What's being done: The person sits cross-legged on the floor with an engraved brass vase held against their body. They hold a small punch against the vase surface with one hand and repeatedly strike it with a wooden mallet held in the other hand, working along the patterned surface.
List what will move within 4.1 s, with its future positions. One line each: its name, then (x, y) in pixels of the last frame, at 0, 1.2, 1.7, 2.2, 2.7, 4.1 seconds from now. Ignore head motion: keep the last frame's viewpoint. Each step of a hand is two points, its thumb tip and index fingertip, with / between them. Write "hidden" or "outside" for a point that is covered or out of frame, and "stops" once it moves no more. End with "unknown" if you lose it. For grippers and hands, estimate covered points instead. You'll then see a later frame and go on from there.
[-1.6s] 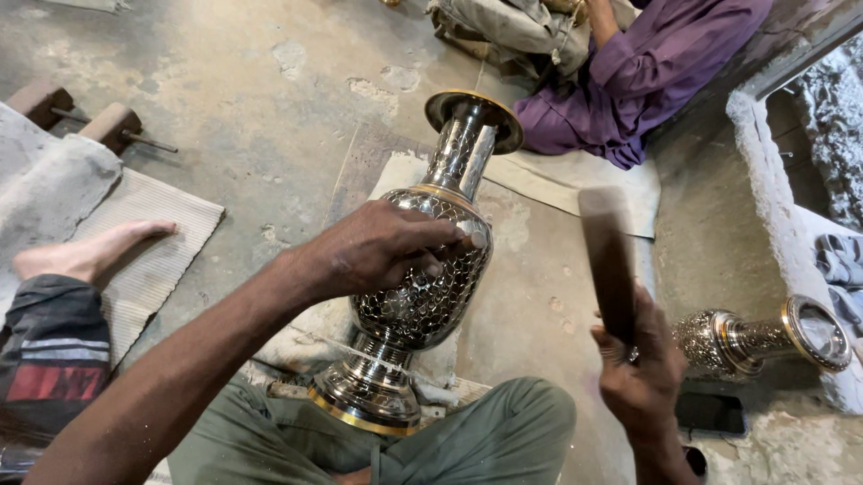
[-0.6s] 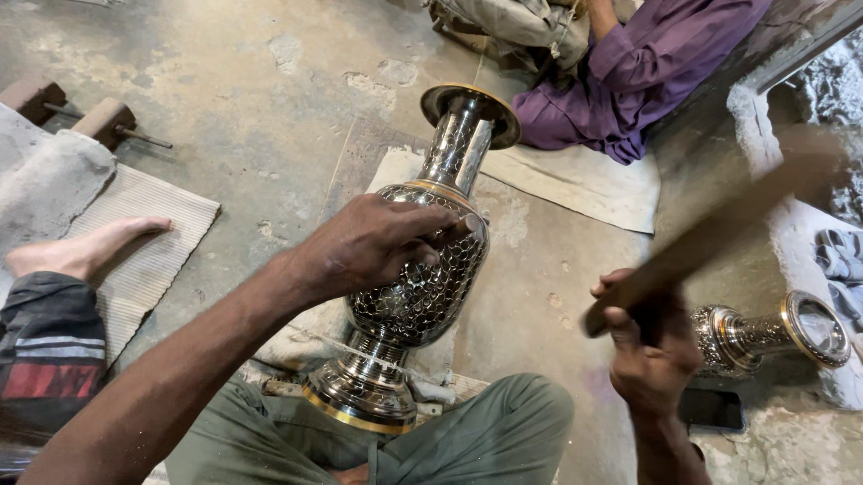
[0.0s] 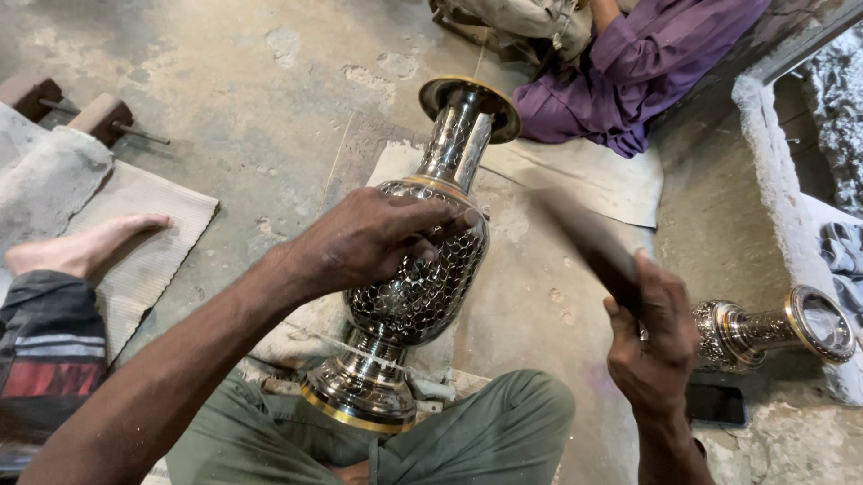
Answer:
wooden mallet stick: (596, 251) (560, 248) (545, 239) (573, 236) (567, 194) (603, 184)
small punch: (454, 225) (446, 223) (425, 202) (423, 198) (426, 213) (430, 219)
left hand: (435, 248)/(467, 215) (427, 249)/(456, 217) (412, 226)/(435, 197) (420, 237)/(436, 186) (421, 246)/(437, 190) (421, 249)/(437, 196)
right hand: (605, 300)/(636, 255) (611, 299)/(634, 259) (612, 297)/(627, 248) (595, 307)/(624, 259) (600, 279)/(632, 210) (594, 276)/(625, 205)

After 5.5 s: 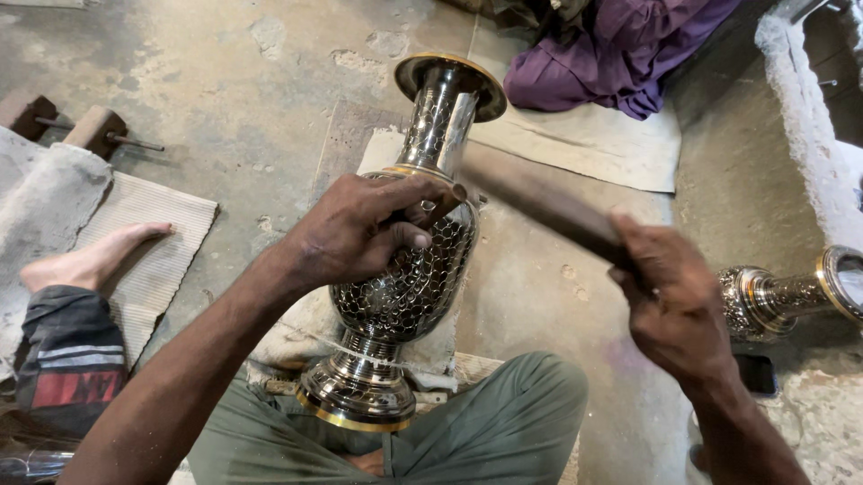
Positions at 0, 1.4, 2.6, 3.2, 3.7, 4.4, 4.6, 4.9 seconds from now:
wooden mallet stick: (553, 209) (633, 307) (575, 286) (563, 276) (572, 271) (364, 406) (371, 408) (366, 417)
small punch: (441, 207) (460, 240) (463, 241) (456, 236) (362, 196) (346, 293) (362, 298) (369, 304)
left hand: (427, 243)/(454, 194) (425, 248)/(469, 234) (434, 253)/(474, 230) (423, 253)/(467, 228) (379, 221)/(376, 193) (363, 304)/(349, 289) (377, 310)/(366, 293) (383, 324)/(372, 301)
right hand: (602, 275)/(616, 214) (592, 318)/(630, 282) (595, 321)/(638, 285) (598, 323)/(632, 281) (577, 338)/(606, 290) (433, 403)/(435, 384) (434, 407)/(436, 384) (435, 414)/(435, 388)

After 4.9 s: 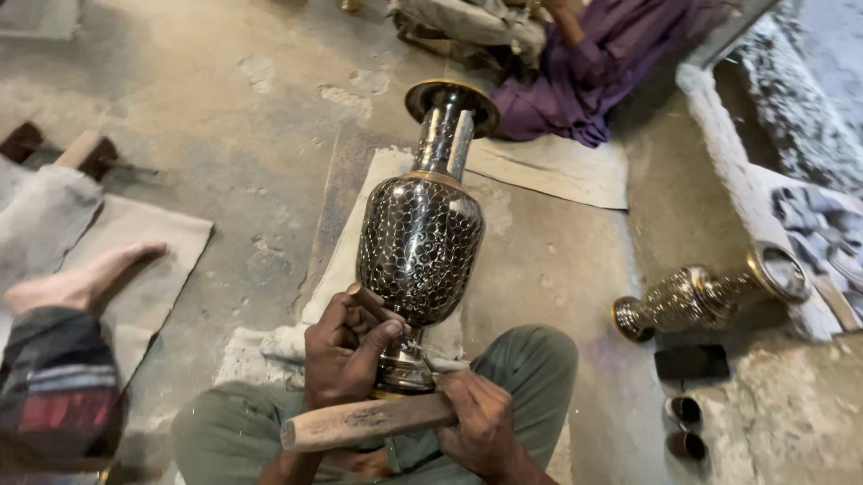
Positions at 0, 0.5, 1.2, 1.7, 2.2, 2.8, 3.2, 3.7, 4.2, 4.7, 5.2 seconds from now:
wooden mallet stick: (375, 419) (358, 456) (359, 446) (404, 401) (545, 327) (671, 243) (567, 281) (572, 272) (705, 288) (642, 288) (560, 296)
small punch: (376, 307) (335, 323) (312, 327) (299, 300) (413, 238) (451, 257) (453, 252) (456, 266) (465, 269) stops
left hand: (390, 324)/(378, 304) (353, 336)/(341, 318) (329, 337)/(312, 320) (320, 307)/(300, 288) (415, 263)/(424, 235) (430, 277)/(453, 249) (432, 276)/(452, 245) (419, 278)/(465, 260) (410, 277)/(470, 260) (425, 271)/(476, 260) (425, 265)/(469, 257)
right hand: (439, 412)/(440, 384) (403, 416)/(405, 405) (403, 414)/(414, 406) (441, 421)/(437, 388) (511, 371)/(525, 372) (563, 295)/(567, 286) (579, 304)/(585, 275) (573, 303)/(590, 294) (595, 288)/(607, 276) (592, 293)/(601, 282) (593, 292)/(598, 284)

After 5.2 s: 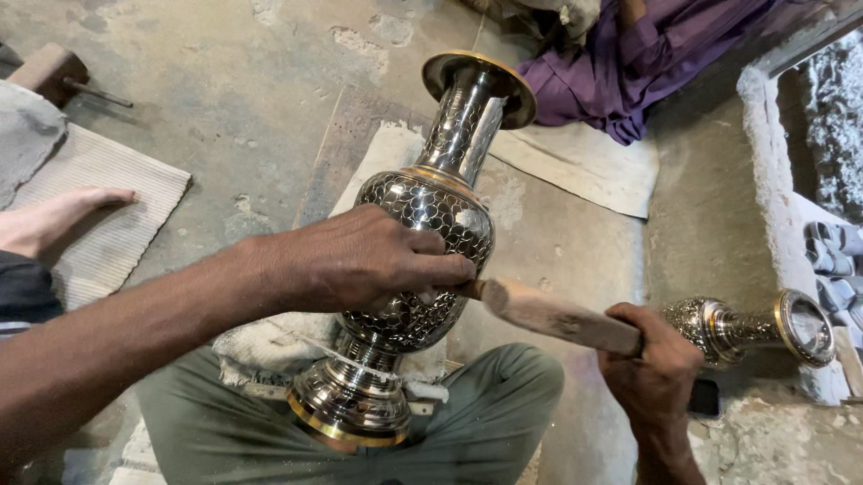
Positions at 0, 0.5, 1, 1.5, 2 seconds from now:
wooden mallet stick: (561, 318) (604, 312) (554, 328) (693, 329) (627, 315)
left hand: (418, 273)/(469, 274) (402, 276)/(467, 270) (419, 287)/(464, 270) (435, 303)/(464, 272) (429, 297)/(460, 271)
right hand: (597, 321)/(606, 314) (593, 327)/(610, 307) (580, 343)/(595, 326) (567, 339)/(576, 330) (571, 338)/(580, 328)

